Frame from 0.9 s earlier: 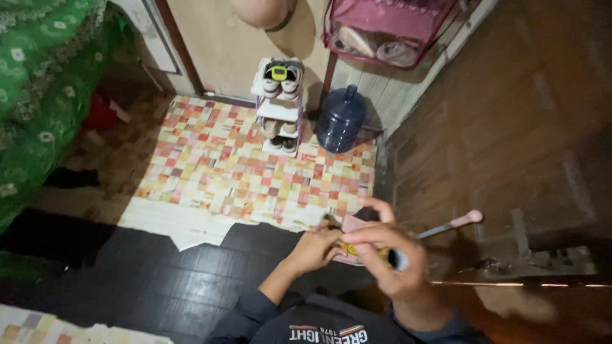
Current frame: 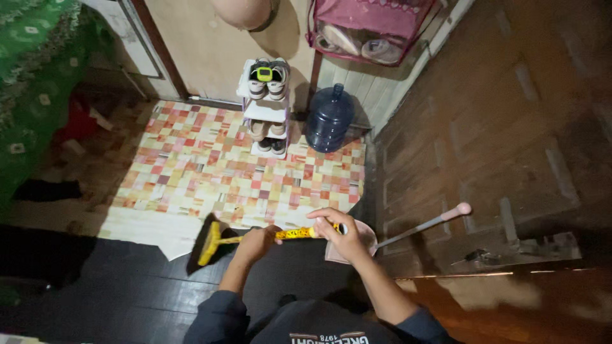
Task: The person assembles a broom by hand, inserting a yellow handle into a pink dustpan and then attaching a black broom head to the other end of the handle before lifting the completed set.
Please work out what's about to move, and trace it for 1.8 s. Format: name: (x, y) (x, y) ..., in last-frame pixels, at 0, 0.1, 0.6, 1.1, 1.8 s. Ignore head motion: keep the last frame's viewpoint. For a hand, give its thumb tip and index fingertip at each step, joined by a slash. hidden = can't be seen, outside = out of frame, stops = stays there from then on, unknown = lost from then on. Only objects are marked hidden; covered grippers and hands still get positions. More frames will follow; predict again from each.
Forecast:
yellow broom with black bristles: (284, 234) (298, 233) (382, 237) (347, 231) (304, 238)
left hand: (280, 241)/(278, 230) (297, 241)/(296, 229) (373, 246)/(379, 232) (339, 239)/(337, 225) (298, 252)/(302, 231)
right hand: (319, 221)/(310, 219) (335, 221)/(325, 219) (403, 247)/(394, 247) (417, 237)/(415, 238) (343, 226)/(334, 223)

